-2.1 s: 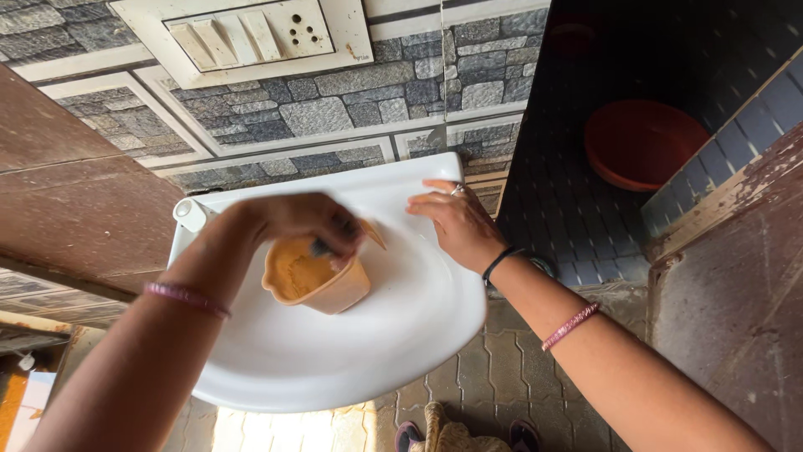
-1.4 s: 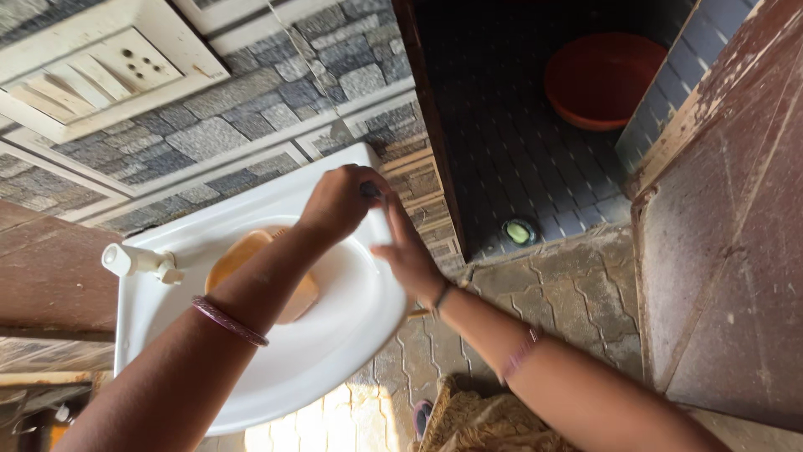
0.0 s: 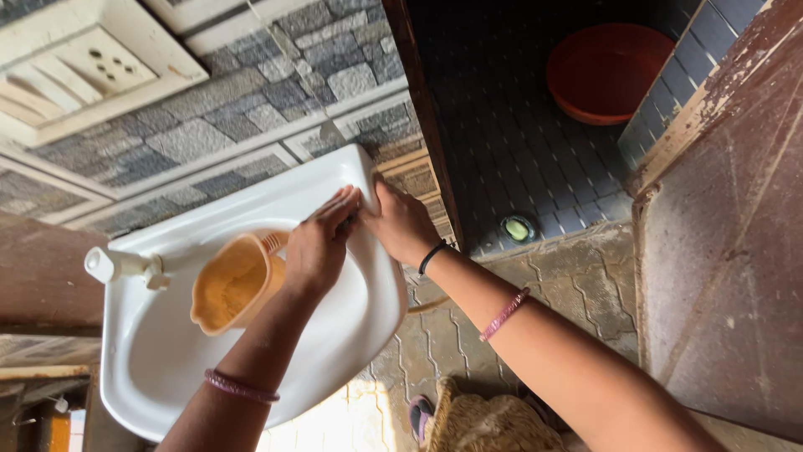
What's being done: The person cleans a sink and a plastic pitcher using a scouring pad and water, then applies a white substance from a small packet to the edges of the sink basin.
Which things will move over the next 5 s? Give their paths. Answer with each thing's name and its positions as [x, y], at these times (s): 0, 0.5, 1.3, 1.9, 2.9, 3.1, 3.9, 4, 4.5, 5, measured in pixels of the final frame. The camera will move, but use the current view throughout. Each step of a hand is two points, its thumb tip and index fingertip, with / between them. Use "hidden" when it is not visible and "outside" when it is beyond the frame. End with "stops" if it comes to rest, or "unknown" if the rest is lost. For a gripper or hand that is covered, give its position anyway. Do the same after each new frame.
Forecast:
left hand: [353, 221]/[357, 187] [353, 228]/[360, 193] [357, 222]/[357, 187] [353, 226]/[360, 191] [352, 221]/[358, 185] [349, 225]/[357, 188] [386, 208]/[369, 177] [397, 201]/[372, 173] [402, 210]/[379, 174] [367, 217]/[370, 181]
right hand: [362, 213]/[371, 188] [363, 218]/[374, 154] [359, 204]/[376, 159] [358, 202]/[363, 150] [384, 137]/[396, 166] [381, 147]/[397, 171] [256, 267]/[253, 264] [259, 280]/[264, 283] [273, 313]/[285, 312] [308, 103]/[321, 116]

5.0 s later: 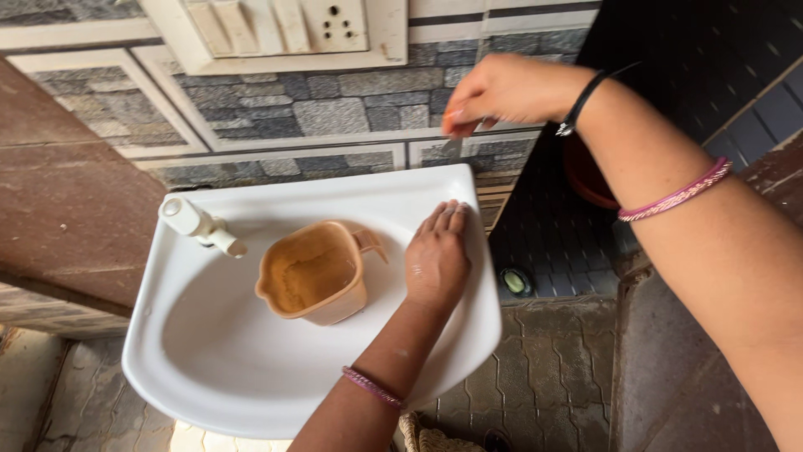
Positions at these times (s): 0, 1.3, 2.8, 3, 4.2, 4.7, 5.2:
left hand: [449, 234]/[459, 202] [439, 228]/[456, 207] [484, 224]/[475, 195] [476, 214]/[467, 191] [419, 221]/[438, 208] [426, 216]/[441, 200] [420, 213]/[429, 190]
right hand: [451, 120]/[448, 133] [501, 214]/[470, 191] [320, 297]/[323, 298] [318, 298]/[323, 297] [448, 262]/[479, 219] [433, 206]/[447, 210] [455, 299]/[476, 243]

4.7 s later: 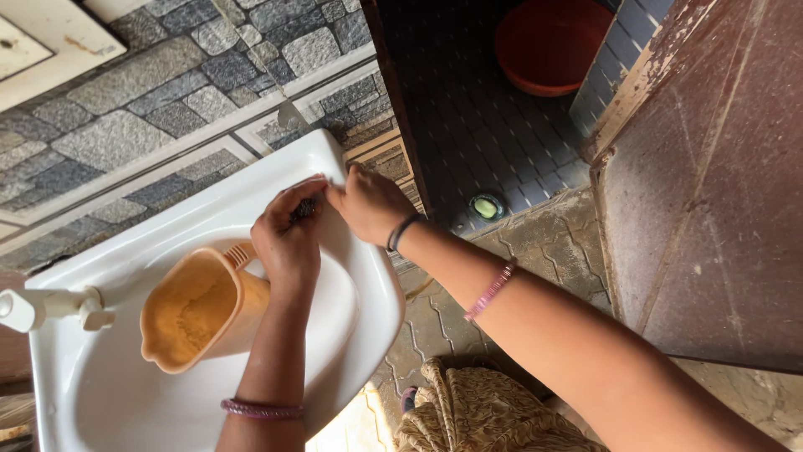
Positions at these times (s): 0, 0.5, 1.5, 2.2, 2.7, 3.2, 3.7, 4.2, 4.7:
dark scouring pad: [305, 207] [301, 204] [339, 277] [339, 275] [342, 272] stops
left hand: [313, 208]/[320, 184] [308, 205]/[309, 177] [352, 275]/[346, 233] [352, 272]/[344, 231] [353, 269]/[345, 229] [352, 269]/[344, 229] [354, 270]/[345, 229] [354, 272]/[345, 231] [355, 264]/[346, 224]
right hand: [327, 190]/[352, 185] [369, 287]/[376, 215] [398, 336]/[388, 255] [398, 301]/[381, 242] [403, 344]/[391, 272] [392, 326]/[386, 259] [405, 273]/[379, 227] [384, 238]/[363, 198] [336, 178]/[341, 142]

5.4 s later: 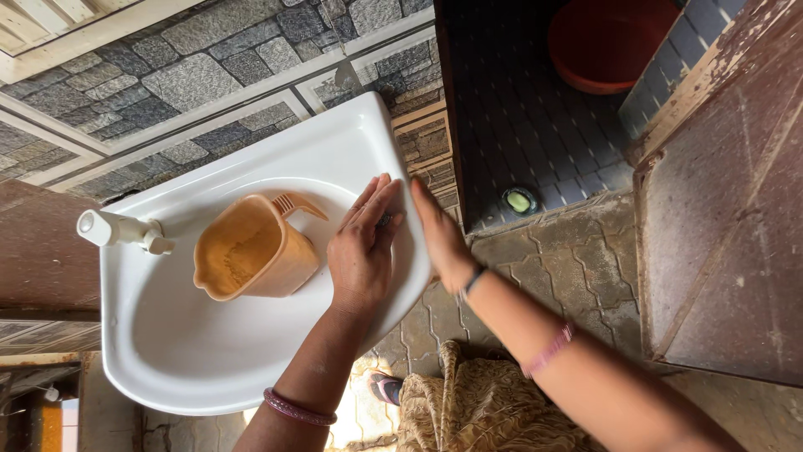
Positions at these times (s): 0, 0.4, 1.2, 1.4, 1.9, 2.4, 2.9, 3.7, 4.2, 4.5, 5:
dark scouring pad: [384, 220] hidden hidden hidden [374, 141] [413, 205] hidden hidden hidden [426, 272] [440, 250]
left hand: [396, 214]/[393, 180] [313, 211]/[322, 193] [313, 258]/[323, 251] [294, 256]/[308, 248] [354, 135]/[365, 125] [414, 214]/[408, 189] [428, 196]/[423, 189] [434, 219]/[436, 218] [428, 252]/[423, 243] [411, 307]/[420, 277] [425, 258]/[432, 255]
right hand: [421, 188]/[405, 185] [363, 218]/[352, 176] [297, 253]/[289, 220] [298, 247]/[288, 215] [418, 156]/[411, 133] [418, 169]/[405, 147] [456, 155]/[410, 182] [463, 184]/[421, 189] [442, 191]/[413, 196] [436, 200]/[407, 205] [440, 175]/[410, 187]

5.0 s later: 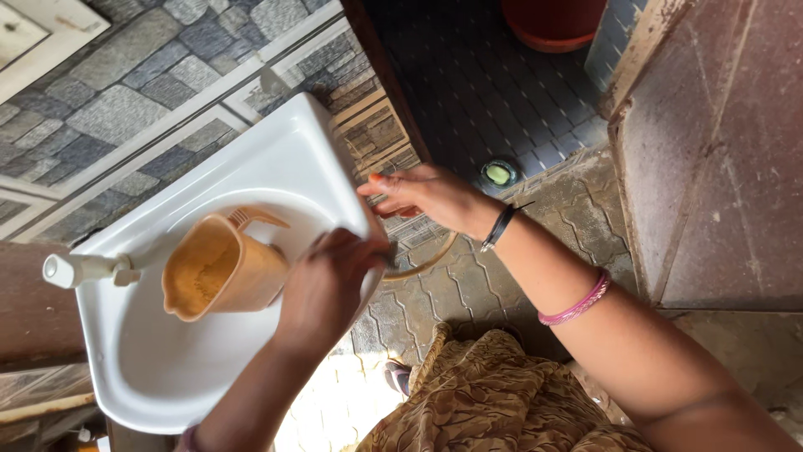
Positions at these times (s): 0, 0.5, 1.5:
dark scouring pad: [389, 255] [386, 267] [379, 291]
left hand: [376, 264]/[382, 260] [375, 225]/[365, 216] [366, 301]/[372, 286]
right hand: [381, 180]/[361, 194] [394, 163]/[375, 176] [359, 211]/[356, 185]

